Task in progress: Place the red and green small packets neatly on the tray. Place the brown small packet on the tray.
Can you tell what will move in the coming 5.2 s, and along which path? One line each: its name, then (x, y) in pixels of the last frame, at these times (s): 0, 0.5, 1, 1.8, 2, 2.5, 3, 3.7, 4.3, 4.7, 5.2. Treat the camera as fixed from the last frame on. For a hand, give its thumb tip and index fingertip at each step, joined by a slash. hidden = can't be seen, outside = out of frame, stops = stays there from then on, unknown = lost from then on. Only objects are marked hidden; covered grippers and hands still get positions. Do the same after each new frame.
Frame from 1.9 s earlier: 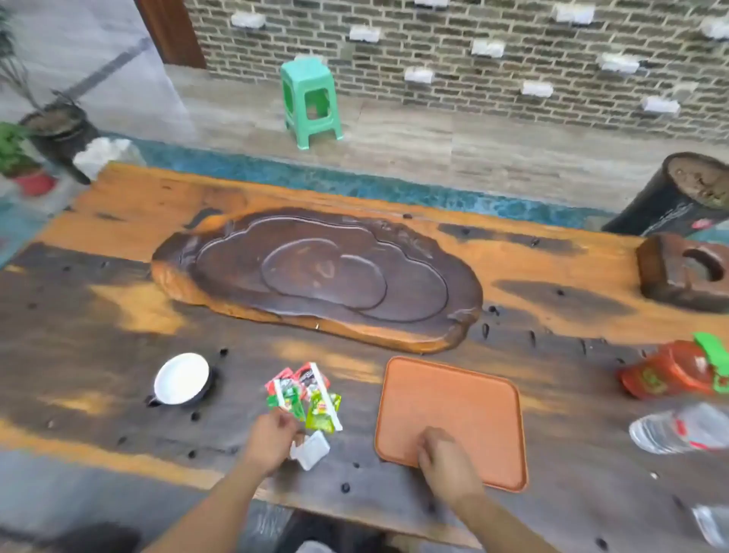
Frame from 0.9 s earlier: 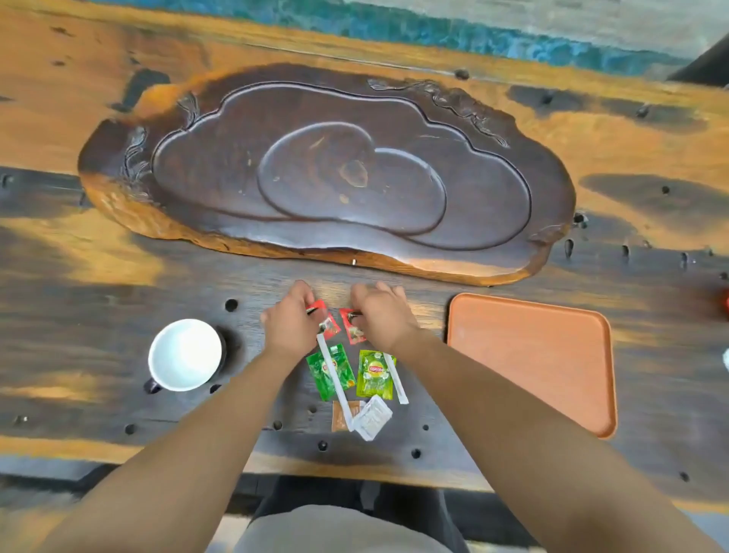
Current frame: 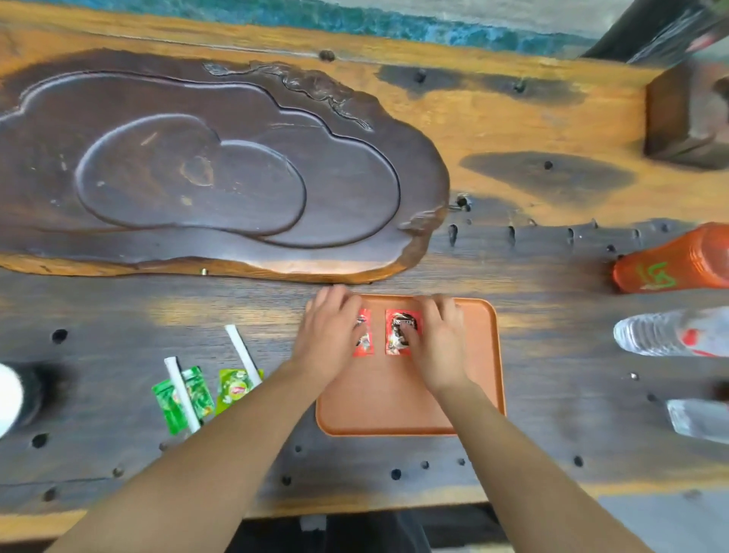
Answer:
red Nescafe packet: (362, 332) (363, 324) (351, 322) stops
dark green Lipton packet: (183, 399) (183, 399) (183, 399) (176, 395) (162, 386) (117, 355) (347, 386) (360, 375) (352, 373) stops
light green Lipton packet: (237, 389) (237, 389) (229, 387) (216, 384) (217, 374) (308, 362) (397, 379) (394, 372) stops
small brown and white packet: (229, 449) (229, 449) (229, 449) (229, 449) (229, 449) (229, 449) (229, 449) (229, 449) (230, 449) (231, 449) (253, 437)
left hand: (365, 328)/(358, 309) (357, 340)/(358, 310) (274, 360)/(271, 340) (174, 408)/(154, 392) (153, 396)/(138, 378) (110, 360)/(99, 332) (341, 388)/(349, 365) (360, 394)/(359, 364) (262, 385)/(255, 368) (195, 438)/(190, 421) (197, 450)/(186, 448)
right hand: (406, 331)/(415, 307) (389, 343)/(393, 316) (333, 361)/(338, 344) (225, 394)/(225, 376) (237, 382)/(227, 366) (308, 364)/(310, 355) (399, 379)/(401, 356) (396, 391)/(400, 360) (332, 393)/(335, 379) (223, 462)/(250, 426) (253, 441)/(259, 436)

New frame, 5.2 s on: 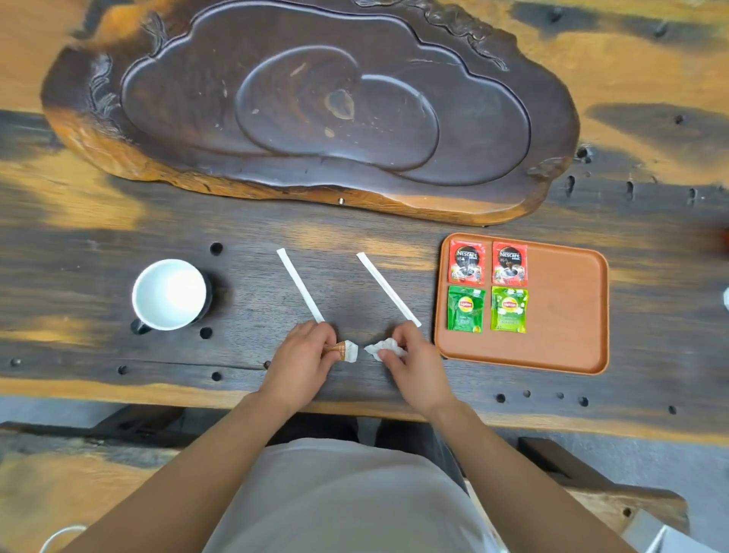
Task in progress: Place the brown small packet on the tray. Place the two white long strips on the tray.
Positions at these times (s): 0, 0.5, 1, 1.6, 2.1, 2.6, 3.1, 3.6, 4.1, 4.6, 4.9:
small brown and white packet: (342, 351) (422, 334) (481, 345) (477, 344) stops
small brown and white packet: (384, 349) (478, 341) (541, 359) (506, 346) stops
long white paper strip: (301, 286) (301, 286) (301, 286) (301, 286) (301, 286) (307, 290) (323, 280) (516, 304) (565, 309) (555, 303) (549, 302)
long white paper strip: (388, 290) (388, 290) (388, 290) (388, 290) (388, 290) (383, 282) (387, 274) (570, 309) (583, 309) stops
left hand: (337, 354)/(331, 350) (420, 339)/(426, 328) (480, 348)/(488, 340) (472, 339)/(471, 331) (473, 339)/(467, 320) (309, 293)/(290, 299) (322, 288)/(324, 291) (503, 312)/(504, 306) (542, 313)/(552, 307) (568, 343)/(555, 280) (559, 343)/(554, 277)
right hand: (385, 351)/(393, 346) (489, 345)/(488, 346) (542, 354)/(541, 332) (518, 346)/(530, 345) (516, 342)/(534, 334) (409, 301)/(406, 287) (404, 294)/(400, 291) (570, 329)/(569, 323) (585, 325)/(584, 318) (576, 344)/(590, 286) (577, 347)/(585, 286)

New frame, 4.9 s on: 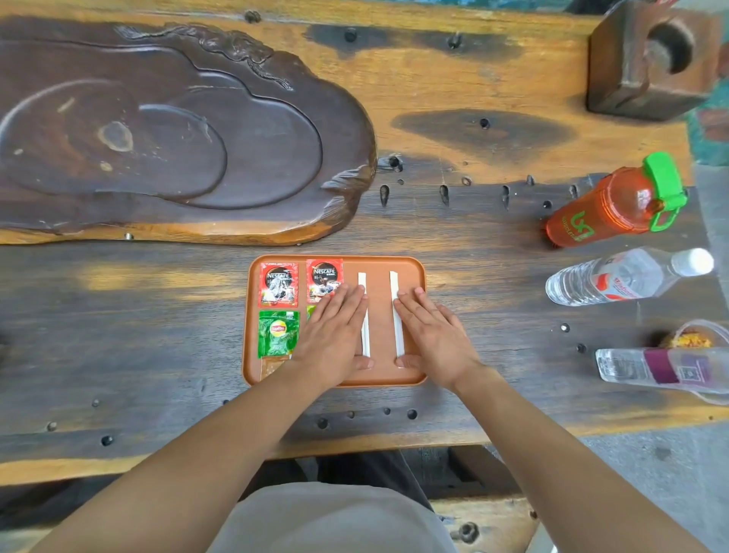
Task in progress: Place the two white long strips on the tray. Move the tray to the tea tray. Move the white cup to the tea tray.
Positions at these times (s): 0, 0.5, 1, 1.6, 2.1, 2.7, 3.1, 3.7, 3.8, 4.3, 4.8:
long white paper strip: (364, 316) (227, 148) stops
long white paper strip: (398, 317) (272, 149) stops
orange rectangular tray: (336, 320) (336, 320) (337, 320) (273, 293) (212, 178) (211, 143) stops
white cup with dark outside: outside outside outside outside outside hidden hidden outside outside outside (23, 308)
left hand: (375, 357)/(364, 290) (337, 354)/(304, 292) (245, 345)/(252, 329) (162, 329)/(166, 301) (102, 210)/(109, 190) (106, 163)/(117, 147) (105, 167)/(106, 155) outside outside outside outside
right hand: (396, 358)/(398, 295) (399, 377)/(436, 301) (425, 346)/(428, 326) (382, 322)/(382, 295) (318, 209)/(319, 185) (310, 174)/(308, 156) (293, 170)/(314, 155) (106, 354)/(154, 290) (105, 355)/(150, 290) (102, 355)/(146, 289) (108, 350)/(153, 287)

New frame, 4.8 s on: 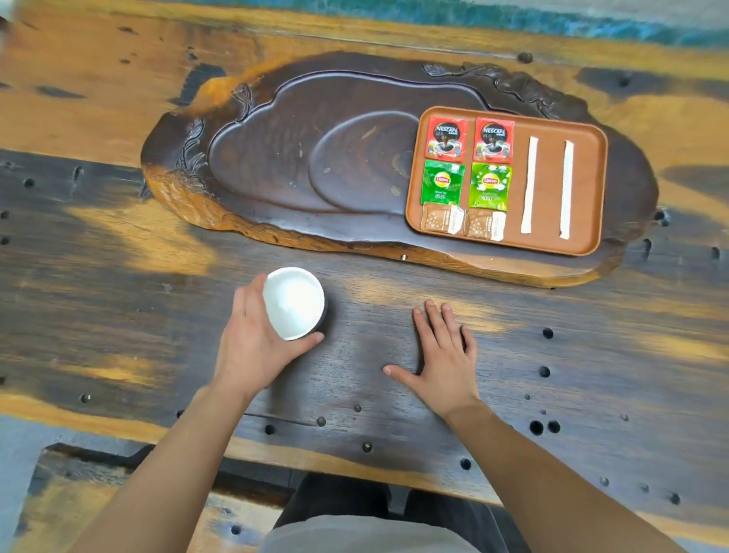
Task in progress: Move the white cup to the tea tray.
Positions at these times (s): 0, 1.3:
white cup with dark outside: (293, 303) (381, 143)
left hand: (320, 339)/(266, 274) (387, 178)/(378, 100)
right hand: (387, 362)/(420, 307) (404, 325)/(440, 280)

